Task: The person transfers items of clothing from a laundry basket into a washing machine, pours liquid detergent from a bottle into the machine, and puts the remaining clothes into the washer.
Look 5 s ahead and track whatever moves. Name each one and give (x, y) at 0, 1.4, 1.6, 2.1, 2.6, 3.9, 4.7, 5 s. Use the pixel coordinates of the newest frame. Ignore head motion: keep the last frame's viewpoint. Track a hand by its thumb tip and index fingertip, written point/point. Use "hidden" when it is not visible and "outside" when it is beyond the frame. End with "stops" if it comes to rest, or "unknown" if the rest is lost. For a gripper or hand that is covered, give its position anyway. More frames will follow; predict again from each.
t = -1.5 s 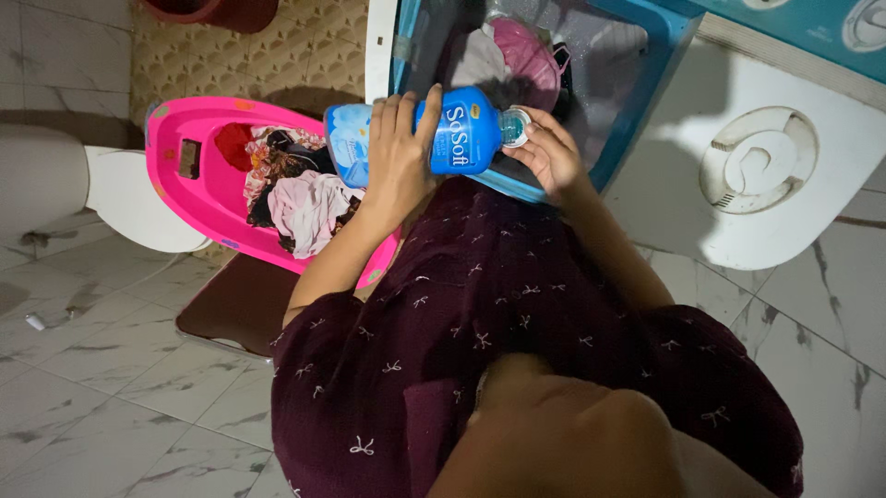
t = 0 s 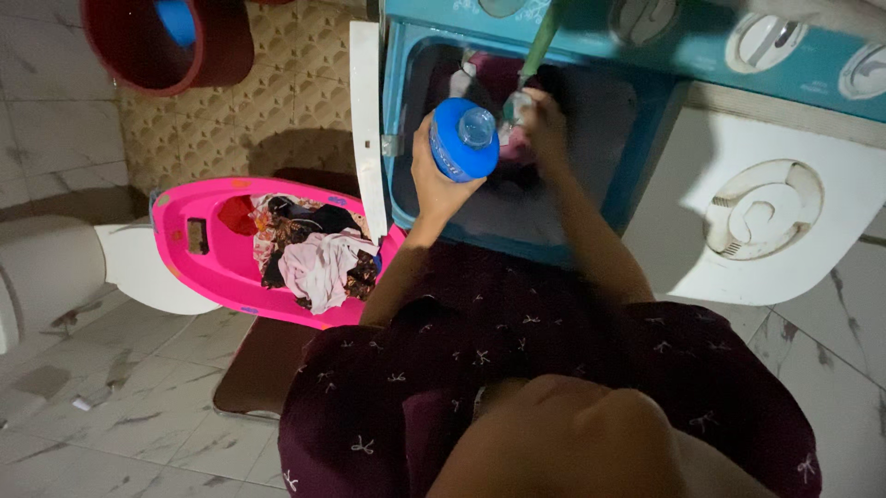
blue SoSoft detergent bottle: (461, 141) (471, 122) stops
white bottle cap: (518, 108) (524, 93) (528, 92) (519, 96) (524, 97) (518, 96) (523, 88) (523, 89)
left hand: (487, 163)/(435, 111) (486, 153)/(444, 97) stops
right hand: (519, 110)/(526, 90) (533, 66)/(521, 70) (539, 70)/(526, 71) (523, 79)/(521, 82) (534, 69)/(524, 73) (534, 73)/(520, 74) (513, 81)/(509, 78) (511, 96)/(515, 91)

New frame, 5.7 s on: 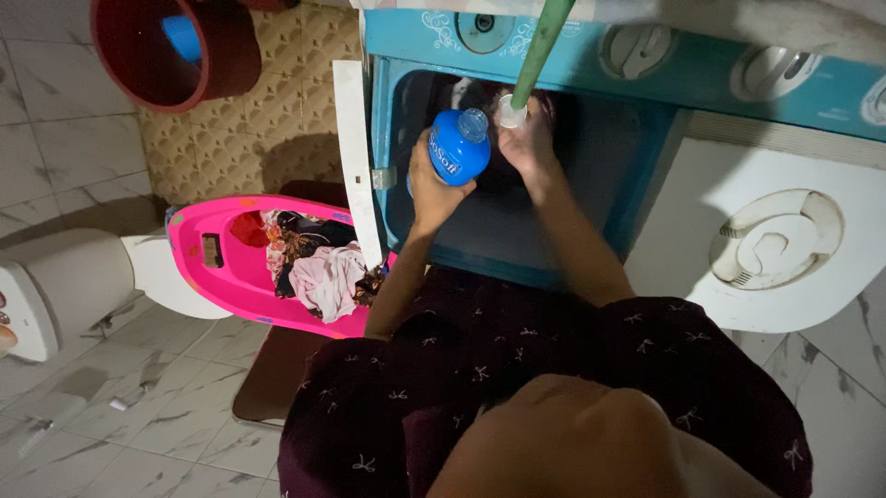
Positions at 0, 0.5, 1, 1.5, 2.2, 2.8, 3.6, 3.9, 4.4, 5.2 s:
blue SoSoft detergent bottle: (457, 148) (455, 153) (458, 188) (446, 251) (437, 280) (400, 288) (374, 290) stops
white bottle cap: (512, 112) (510, 113) (516, 167) (522, 246) (495, 291) (488, 245) (470, 248) stops
left hand: (471, 180)/(431, 128) (470, 185)/(426, 133) (475, 218)/(434, 163) (466, 279)/(428, 224) (459, 303)/(424, 255) (423, 296)/(392, 259) (400, 298)/(378, 258) (391, 292)/(377, 255) (392, 297)/(375, 257) (397, 299)/(376, 256)
right hand: (523, 92)/(514, 91) (491, 121)/(504, 96) (502, 180)/(516, 153) (514, 266)/(515, 230) (505, 313)/(483, 289) (499, 246)/(482, 223) (483, 244)/(463, 228) stops

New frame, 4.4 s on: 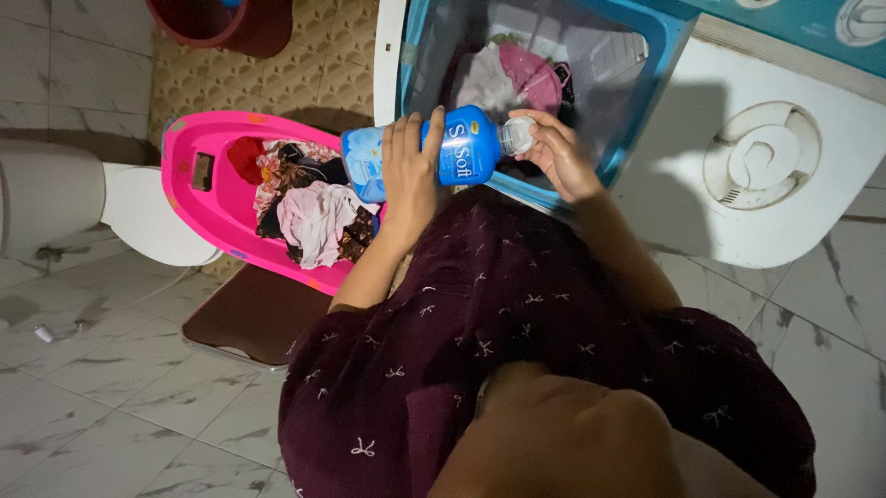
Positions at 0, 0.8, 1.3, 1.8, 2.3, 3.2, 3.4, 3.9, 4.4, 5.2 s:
blue SoSoft detergent bottle: (424, 151) (424, 151) (451, 151) (496, 108) (519, 61) (514, 26) (513, 26) (511, 32) (510, 30) (515, 36)
white bottle cap: (519, 134) (519, 134) (530, 123) (550, 76) (573, 27) (573, 19) (580, 25) stops
left hand: (439, 171)/(436, 109) (441, 177)/(437, 110) (465, 185)/(441, 108) (512, 150)/(469, 73) (542, 96)/(498, 28) (542, 60)/outside (540, 60)/outside (536, 66)/(491, 2) stops
right hand: (536, 127)/(513, 115) (534, 126)/(512, 115) (554, 111)/(516, 110) (577, 70)/(549, 68) (595, 20)/(569, 15) (603, 9)/outside (568, 33)/outside (610, 5)/outside (572, 12)/outside (602, 15)/(587, 7)

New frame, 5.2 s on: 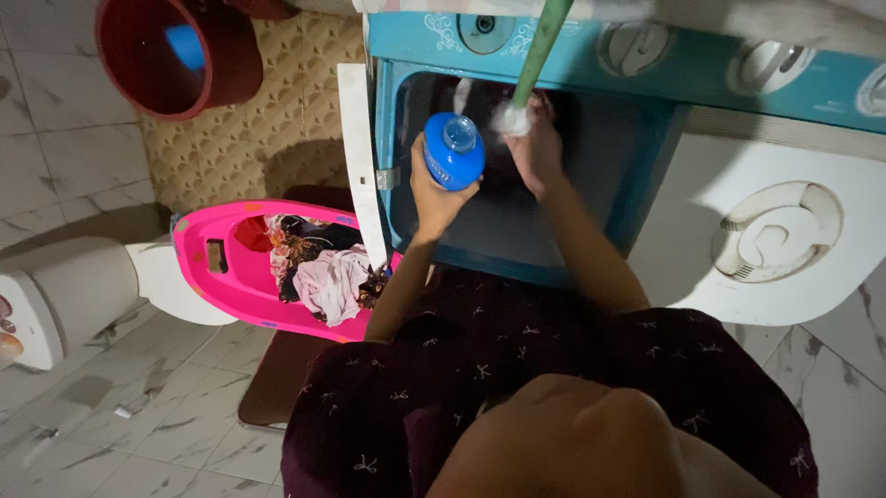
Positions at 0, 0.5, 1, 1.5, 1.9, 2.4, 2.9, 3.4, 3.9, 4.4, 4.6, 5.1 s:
blue SoSoft detergent bottle: (453, 152) (464, 193) (462, 233) (460, 242) (461, 245) (476, 252) (479, 244) (493, 237) (586, 239) (658, 187) (668, 176) (676, 162)
white bottle cap: (514, 119) (534, 200) (526, 300) (513, 284) (509, 305) (519, 301) (515, 297) (510, 267) (633, 291) (723, 226) (734, 210) (736, 194)
left hand: (478, 178)/(426, 131) (487, 218)/(442, 169) (479, 265)/(446, 211) (478, 276)/(452, 221) (478, 280)/(457, 224) (484, 293)/(478, 231) (498, 275)/(464, 227) (514, 275)/(470, 214) (603, 270)/(559, 198) (605, 231)/(608, 169) (610, 237)/(614, 170) (626, 233)/(615, 164)
right hand: (536, 109)/(522, 99) (519, 201)/(536, 166) (529, 272)/(520, 240) (509, 272)/(510, 230) (510, 286)/(493, 245) (511, 287)/(513, 247) (491, 264)/(513, 238) (541, 267)/(539, 228) (568, 292)/(641, 234) (647, 241)/(721, 175) (658, 226)/(745, 160) (680, 205)/(769, 139)

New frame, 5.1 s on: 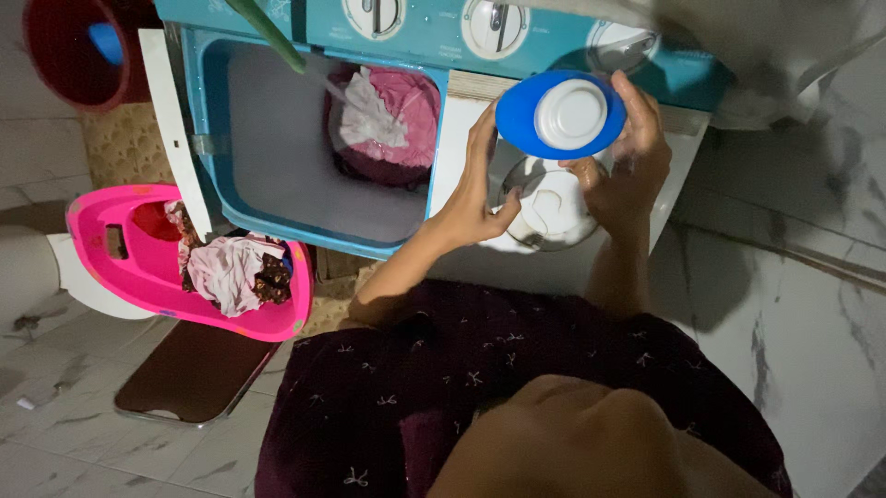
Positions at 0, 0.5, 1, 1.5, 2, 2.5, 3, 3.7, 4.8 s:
blue SoSoft detergent bottle: (556, 119) (552, 119) (73, 433) stops
white bottle cap: (572, 113) (565, 115) (547, 91) (547, 91) hidden hidden hidden hidden hidden
white garment: (245, 270) (245, 270) (245, 270) (245, 270) (245, 270) (245, 270) (155, 311) (141, 338) (61, 364)
left hand: (514, 191)/(493, 109) (517, 194)/(482, 108) (488, 206)/(447, 123) (425, 249)/(384, 189) (327, 284)/(271, 255) (276, 310)/(235, 301) (251, 308)/(216, 308) (211, 304)/(230, 288) (187, 330)/(177, 328)
right hand: (554, 155)/(621, 85) (547, 159)/(612, 87) (541, 165)/(608, 119) (454, 211)/(468, 187) (333, 267)/(314, 248) (270, 279)/(254, 269) (244, 271)/(231, 271) (226, 294)/(221, 292) (175, 276)/(157, 260)

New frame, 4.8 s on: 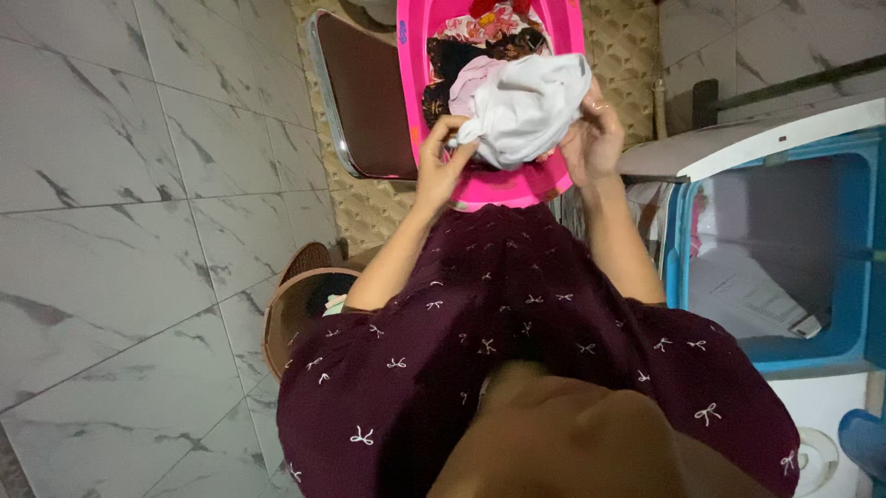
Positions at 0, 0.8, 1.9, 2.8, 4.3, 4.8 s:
white garment: (526, 108) (535, 131) (532, 136) (738, 285) (738, 174) hidden
left hand: (478, 140)/(475, 128) (457, 130)/(456, 122) (447, 127)/(444, 120) (689, 233)/(721, 215) (584, 207)/(615, 165) (467, 155)/(461, 116)
right hand: (582, 106)/(571, 62) (605, 111)/(602, 93) (620, 128)/(637, 107) (712, 293)/(754, 289) (672, 214)/(674, 199) (511, 138)/(505, 121)

